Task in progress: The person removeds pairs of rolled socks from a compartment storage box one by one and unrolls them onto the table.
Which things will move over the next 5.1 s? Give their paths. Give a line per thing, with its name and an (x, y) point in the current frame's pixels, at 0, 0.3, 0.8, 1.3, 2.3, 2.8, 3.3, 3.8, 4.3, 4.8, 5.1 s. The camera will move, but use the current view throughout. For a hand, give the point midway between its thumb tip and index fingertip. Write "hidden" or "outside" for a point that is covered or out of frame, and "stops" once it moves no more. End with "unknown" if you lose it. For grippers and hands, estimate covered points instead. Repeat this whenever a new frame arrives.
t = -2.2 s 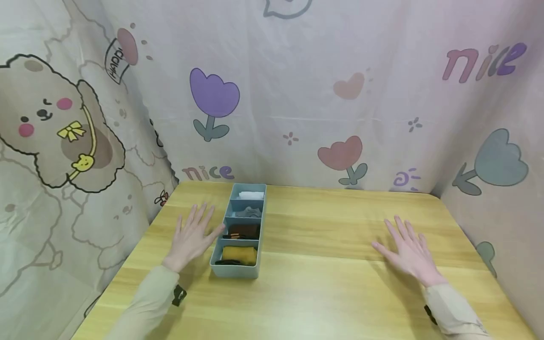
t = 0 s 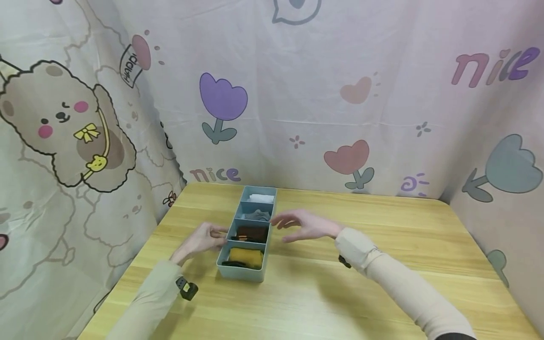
mustard sock with striped cuff: (245, 257) (245, 257) (245, 257) (242, 259) (240, 260) (240, 261) (240, 259) (243, 256) (273, 236) (312, 242) (318, 244)
left hand: (221, 239) (221, 240) (221, 242) (219, 243) (219, 243) (219, 243) (219, 243) (219, 243) (215, 243) (222, 225) (265, 233)
right hand: (270, 233) (253, 240) (235, 260) (235, 267) (231, 266) (230, 268) (231, 265) (235, 256) (266, 234) (306, 240) (314, 244)

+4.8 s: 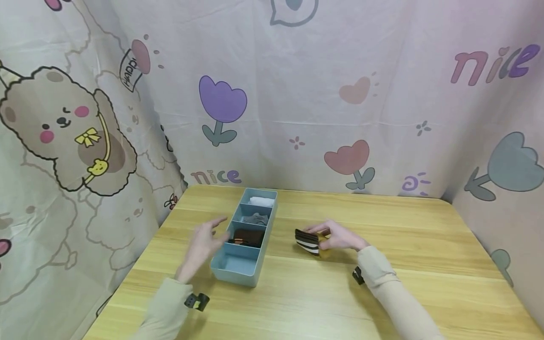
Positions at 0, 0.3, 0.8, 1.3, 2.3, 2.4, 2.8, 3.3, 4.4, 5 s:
mustard sock with striped cuff: (313, 243) (319, 245) (325, 244) (326, 245) (325, 252) (325, 252) (325, 251) stops
left hand: (222, 227) (265, 234) (301, 245) (304, 241) (304, 248) (304, 252) (306, 260) (306, 260) (303, 263) (302, 263)
right hand: (306, 242) (315, 245) (319, 243) (320, 246) (319, 247) (319, 248) (318, 249) (320, 243) (324, 238) (327, 232)

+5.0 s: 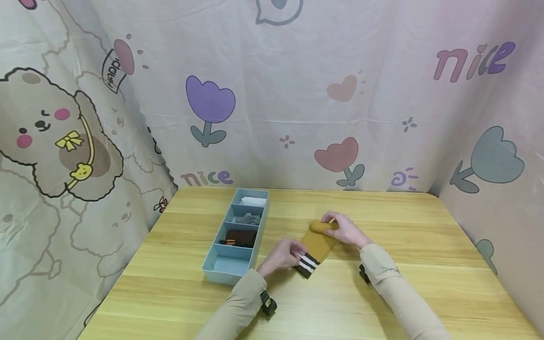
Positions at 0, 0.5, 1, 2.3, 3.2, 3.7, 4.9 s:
right hand: (319, 229) (319, 230) (319, 226) (317, 220) (319, 214) (320, 210) (323, 208)

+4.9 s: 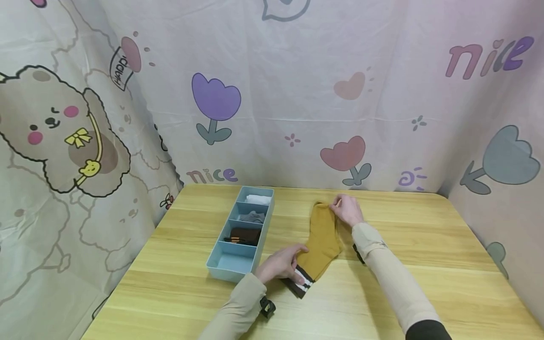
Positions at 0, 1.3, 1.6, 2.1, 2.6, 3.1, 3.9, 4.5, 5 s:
mustard sock with striped cuff: (322, 245) (322, 245) (322, 245) (326, 246) (324, 242) (323, 238) (325, 234) stops
left hand: (302, 271) (299, 271) (294, 265) (283, 254) (297, 246) (299, 240) (302, 232) (304, 229) (303, 226)
right hand: (328, 207) (314, 216) (318, 218) (330, 220) (338, 224) (342, 227) (345, 233) (347, 236) (351, 242)

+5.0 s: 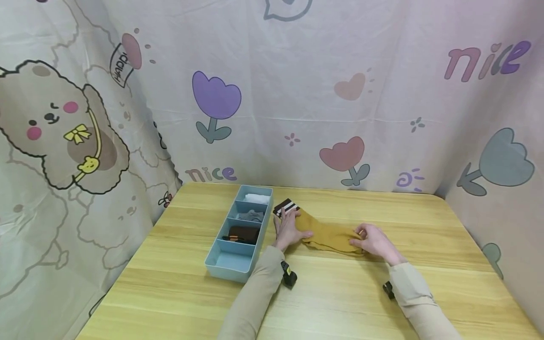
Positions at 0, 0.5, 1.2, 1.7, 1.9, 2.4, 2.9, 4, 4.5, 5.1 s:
mustard sock with striped cuff: (324, 233) (321, 232) (317, 230) (314, 229) (314, 229) (314, 227) (320, 219) (338, 223) (336, 222) (344, 222)
left hand: (302, 225) (298, 220) (291, 215) (291, 215) (291, 215) (289, 213) (296, 206) (310, 212) (315, 222) (324, 222)
right hand: (349, 241) (348, 245) (340, 248) (335, 252) (333, 252) (332, 244) (342, 232) (366, 234) (342, 239) (344, 249)

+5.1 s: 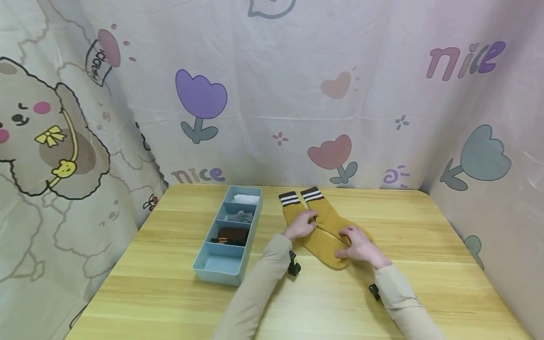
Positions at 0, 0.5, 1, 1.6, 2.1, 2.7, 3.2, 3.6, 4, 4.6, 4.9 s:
mustard sock with striped cuff: (333, 220) (345, 221) (348, 221) (357, 221) (369, 223) (372, 224) stops
mustard sock with striped cuff: (314, 240) (325, 242) (329, 242) (340, 243) (350, 243) (354, 244) (354, 243) (351, 240) stops
left hand: (314, 221) (327, 221) (332, 223) (345, 224) (355, 224) (360, 224) (355, 219) (347, 215) (330, 203) (281, 191) (243, 192)
right hand: (334, 247) (347, 248) (349, 249) (361, 249) (371, 250) (376, 250) (375, 249) (367, 242) (357, 237) (337, 225) (318, 218)

